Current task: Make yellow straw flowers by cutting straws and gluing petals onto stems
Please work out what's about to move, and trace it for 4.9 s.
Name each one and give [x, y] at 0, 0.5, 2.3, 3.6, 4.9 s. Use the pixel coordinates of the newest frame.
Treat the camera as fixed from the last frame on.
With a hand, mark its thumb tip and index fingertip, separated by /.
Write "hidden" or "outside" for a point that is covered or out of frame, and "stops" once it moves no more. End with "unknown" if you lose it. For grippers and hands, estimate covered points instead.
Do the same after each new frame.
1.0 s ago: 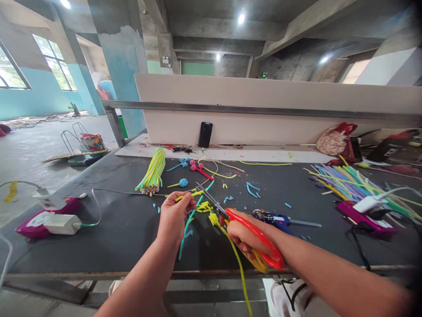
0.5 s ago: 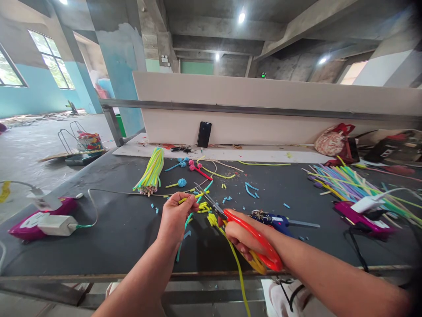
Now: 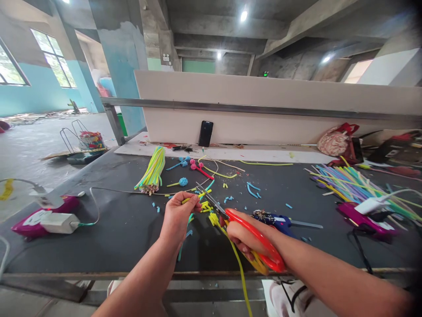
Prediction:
scissors with red and yellow handles: [241, 228] [240, 228] [238, 227] [237, 229] [244, 177]
yellow straw flower with long stem: [237, 254] [237, 254] [237, 254] [237, 254] [225, 250]
left hand: [199, 196]/[196, 199] [196, 197]/[193, 202] [187, 196]/[187, 204] [194, 198]/[194, 205] [193, 195]/[191, 199]

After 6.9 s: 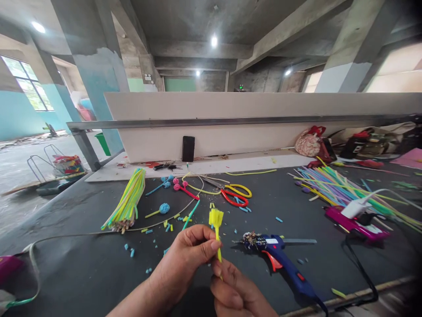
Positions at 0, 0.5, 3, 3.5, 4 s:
yellow straw flower with long stem: [219, 251] [208, 271] [196, 257] [195, 260] [197, 260]
blue hot glue gun: [275, 253] [284, 254] hidden hidden hidden
left hand: [221, 242]/[216, 250] [216, 238]/[208, 249] [202, 237]/[199, 241] stops
right hand: [223, 264]/[219, 274] [291, 255]/[287, 259] unknown

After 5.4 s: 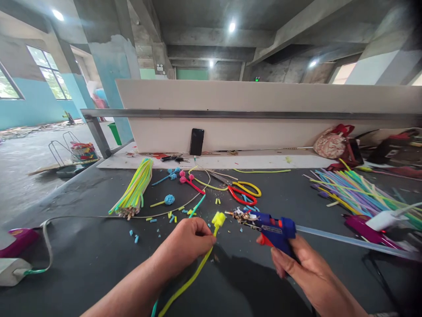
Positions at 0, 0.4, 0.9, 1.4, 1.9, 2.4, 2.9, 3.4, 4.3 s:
yellow straw flower with long stem: [201, 264] [200, 261] [218, 269] [241, 272] [243, 273] [241, 275] [251, 276] [258, 279] [261, 291]
blue hot glue gun: [272, 230] [277, 241] [284, 246] stops
short yellow straw piece: hidden hidden hidden hidden hidden hidden hidden [215, 225] [234, 244]
left hand: [214, 239]/[210, 244] [212, 233]/[208, 240] [228, 245]/[221, 249] [226, 240]/[221, 244] [225, 244]/[220, 250] [223, 242]/[220, 246] [216, 229]/[216, 227] [215, 229]/[222, 223] [234, 246]/[232, 248]
right hand: [272, 243]/[263, 237] [277, 246]/[270, 250] [250, 243]/[241, 243] [239, 243]/[239, 255] [235, 251]/[233, 259] [232, 253]/[231, 265] [240, 245]/[240, 253] [247, 247]/[248, 254] [238, 251]/[244, 262]

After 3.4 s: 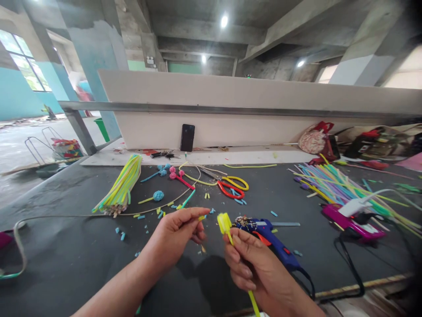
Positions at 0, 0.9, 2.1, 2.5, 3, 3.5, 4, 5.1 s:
yellow straw flower with long stem: [240, 264] [242, 276] [236, 280] [238, 281] [237, 278] [238, 279] [241, 282] [245, 284]
short yellow straw piece: [202, 217] [219, 233] [215, 238] [216, 238] hidden hidden hidden hidden
left hand: [201, 221]/[208, 214] [219, 235]/[217, 238] [210, 234]/[214, 232] [210, 232]/[215, 233] [211, 236]/[218, 228] [211, 238]/[216, 234] [206, 230]/[211, 220] [215, 252]/[221, 238]
right hand: [231, 236]/[232, 243] [223, 241]/[228, 250] [218, 249]/[223, 256] [219, 248]/[224, 254] [220, 250]/[223, 255] [214, 241]/[216, 240] [219, 234]/[221, 238] [224, 240]/[225, 241]

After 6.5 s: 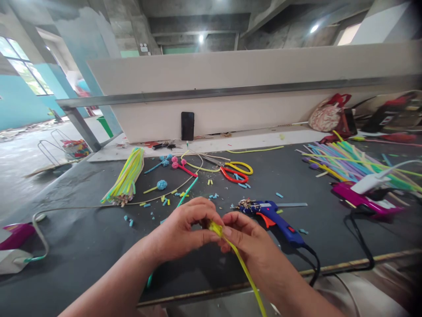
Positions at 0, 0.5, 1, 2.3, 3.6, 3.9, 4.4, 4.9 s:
yellow straw flower with long stem: [241, 262] [235, 265] [233, 263] [236, 265] [232, 262] [239, 267] [232, 271] [241, 275]
left hand: [221, 238]/[223, 229] [222, 234]/[221, 230] [222, 239]/[222, 218] [220, 239]/[215, 236] [220, 248]/[217, 239] [219, 251]/[225, 228] [216, 245]/[219, 232] [214, 241]/[225, 224]
right hand: [220, 227]/[221, 224] [220, 231]/[224, 233] [223, 229]/[225, 228] [218, 234]/[222, 237] [221, 241]/[219, 236] [222, 234]/[219, 229] [218, 236]/[219, 236] [224, 240]/[217, 233]

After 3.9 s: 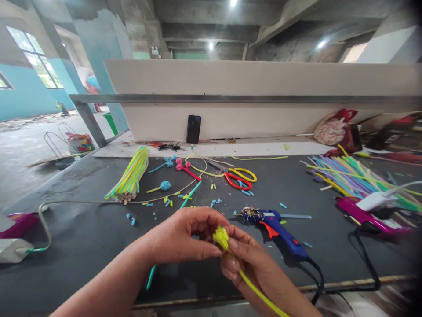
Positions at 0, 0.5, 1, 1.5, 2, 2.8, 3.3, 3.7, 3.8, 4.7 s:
yellow straw flower with long stem: [244, 276] [237, 280] [247, 285] [237, 280] [247, 272] [238, 278] [245, 278] [232, 282] [233, 282] [245, 280]
left hand: [224, 258]/[231, 235] [221, 252]/[225, 239] [220, 248]/[232, 231] [222, 249]/[229, 243] [229, 250]/[226, 232] [223, 246]/[221, 244] [223, 245]/[213, 233] [224, 250]/[214, 245] [223, 249]/[215, 244] [228, 250]/[228, 239]
right hand: [227, 241]/[224, 235] [223, 242]/[224, 243] [229, 247]/[222, 239] [226, 247]/[225, 242] [233, 231]/[228, 231] [227, 243]/[228, 239] [233, 242]/[232, 236] [223, 257]/[224, 251] [224, 255]/[224, 249] [235, 246]/[229, 246]

